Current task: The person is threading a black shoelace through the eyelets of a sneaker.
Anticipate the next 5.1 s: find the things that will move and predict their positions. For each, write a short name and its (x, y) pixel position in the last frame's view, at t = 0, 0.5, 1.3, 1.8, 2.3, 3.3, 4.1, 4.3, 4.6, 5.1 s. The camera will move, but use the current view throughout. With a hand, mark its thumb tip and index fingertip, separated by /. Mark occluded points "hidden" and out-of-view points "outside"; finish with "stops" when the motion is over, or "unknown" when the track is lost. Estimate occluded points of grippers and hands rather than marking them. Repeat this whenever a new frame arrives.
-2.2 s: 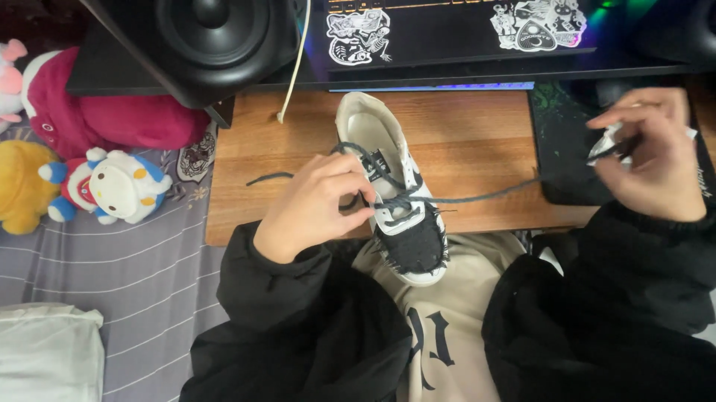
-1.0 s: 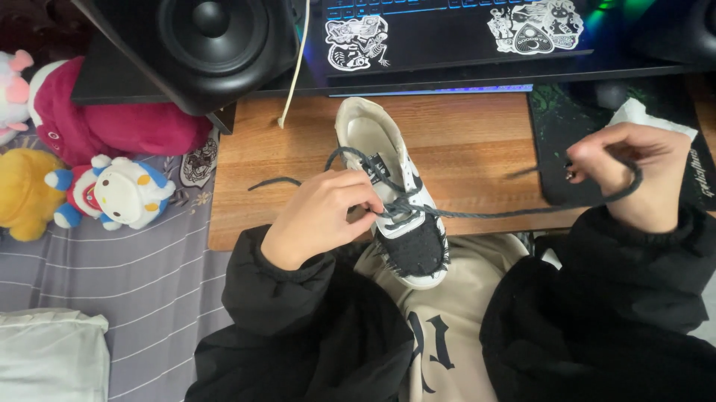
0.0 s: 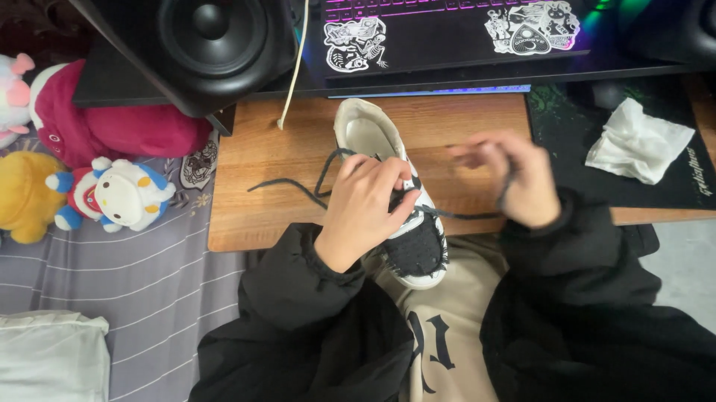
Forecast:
black shoelace: (425, 210) (409, 203) (397, 209) (398, 211) (396, 209) (403, 207) stops
left hand: (416, 192)/(406, 179) (390, 192)/(396, 183) (361, 158)/(367, 151) (369, 167)/(372, 164) (369, 170)/(370, 167) (399, 179)/(394, 173) stops
right hand: (481, 144)/(462, 144) (417, 188)/(414, 182) (398, 220)/(417, 215) (401, 209)/(413, 212) (408, 199)/(409, 208) (443, 153)/(429, 143) (421, 184)/(423, 181) (422, 185)/(426, 184) (422, 182)/(422, 181) (415, 175)/(411, 171)

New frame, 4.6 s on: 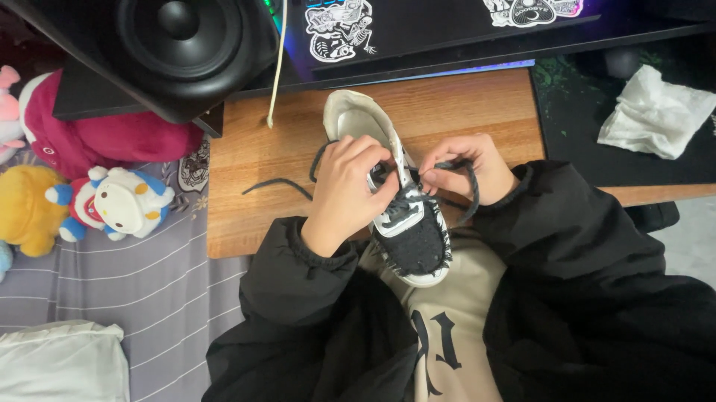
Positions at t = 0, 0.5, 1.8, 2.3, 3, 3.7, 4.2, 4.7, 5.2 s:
left hand: (395, 176)/(389, 169) (396, 177)/(388, 169) (269, 118)/(277, 123) (195, 127)/(199, 126) (257, 123)/(245, 131) (343, 141)/(342, 139) (387, 167)/(378, 166) (354, 139)/(349, 148) (366, 155)/(357, 155)
right hand: (420, 177)/(420, 176) (412, 170)/(408, 166) (422, 165)/(393, 152) (418, 155)/(400, 151) (410, 167)/(417, 161) (415, 171)/(417, 166) (414, 168)/(417, 164) (409, 168)/(406, 164) (411, 169)/(406, 165)

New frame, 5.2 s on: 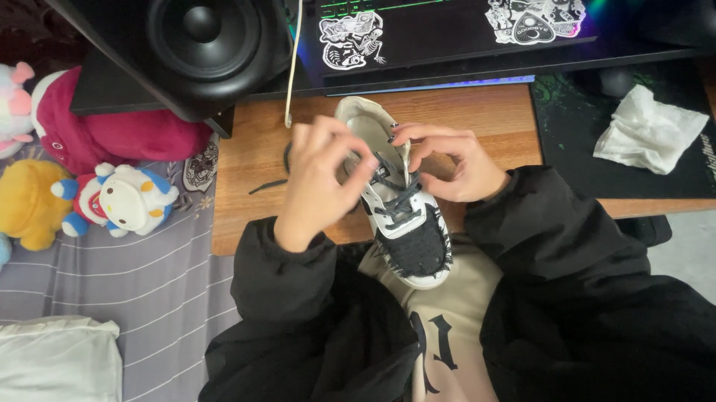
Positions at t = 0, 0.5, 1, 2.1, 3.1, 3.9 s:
left hand: (374, 159)/(365, 160) (377, 176)/(365, 179) (388, 177)/(371, 181) (371, 196)/(336, 196) (225, 144)/(228, 140) (359, 181)/(362, 173)
right hand: (415, 176)/(411, 171) (422, 169)/(407, 151) (422, 169)/(405, 152) (404, 193)/(408, 195) (453, 159)/(447, 173) (468, 156)/(468, 164)

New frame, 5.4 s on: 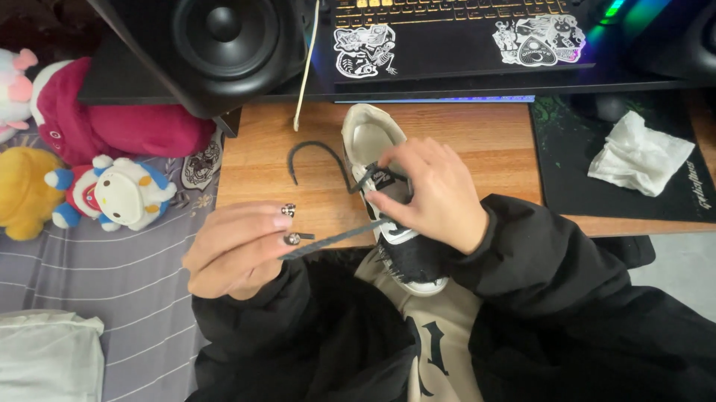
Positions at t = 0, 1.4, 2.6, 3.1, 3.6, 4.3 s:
black shoelace: (375, 221) (379, 221) (385, 222) (389, 215) (388, 209) (411, 199)
left hand: (291, 231)/(290, 237) (364, 210)/(351, 212) (360, 203)/(358, 209) (371, 184)/(370, 187) (358, 180)/(384, 179) (362, 182)/(378, 184)
right hand: (371, 194)/(382, 168) (385, 204)/(385, 202) (387, 200)/(383, 193) (390, 193)/(388, 189) (397, 187)/(396, 181) (452, 144)/(448, 140)

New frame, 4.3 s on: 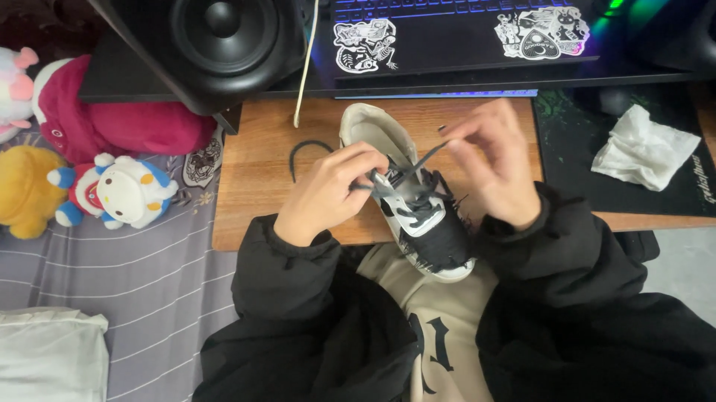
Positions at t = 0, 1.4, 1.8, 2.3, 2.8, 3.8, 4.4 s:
black shoelace: (412, 195) (414, 194) (394, 207) stops
left hand: (363, 178)/(379, 180) (368, 177)/(377, 179) (358, 185)/(361, 177) (364, 184)/(364, 177) (370, 210)/(354, 200) (365, 198)/(355, 198) (381, 197)/(375, 178)
right hand: (453, 140)/(449, 136) (710, 99)/(677, 108) (714, 108)/(694, 105) (704, 103)/(692, 112) (492, 144)/(490, 113) (449, 159)/(439, 145) (615, 97)/(561, 126)

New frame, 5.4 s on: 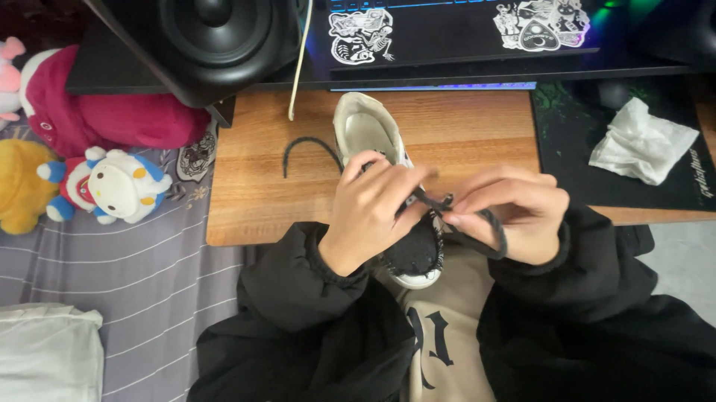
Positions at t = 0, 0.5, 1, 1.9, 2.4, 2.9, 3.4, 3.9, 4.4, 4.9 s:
black shoelace: (425, 201) (425, 190) (395, 202) stops
left hand: (422, 185)/(431, 177) (435, 198)/(432, 172) (391, 155)/(386, 153) (394, 157)/(390, 157) (396, 157)/(392, 156) (398, 158)/(394, 158) (394, 157)/(388, 159) (353, 139)/(357, 146) (212, 103)/(216, 108) (180, 113)/(185, 125)
right hand: (445, 223)/(458, 210) (434, 175)/(428, 154) (429, 154)/(440, 145) (421, 156)/(422, 150) (419, 147)/(421, 140) (408, 154)/(410, 147) (394, 172)/(375, 141) (416, 153)/(394, 141) (409, 157)/(404, 141) (411, 163)/(418, 159)

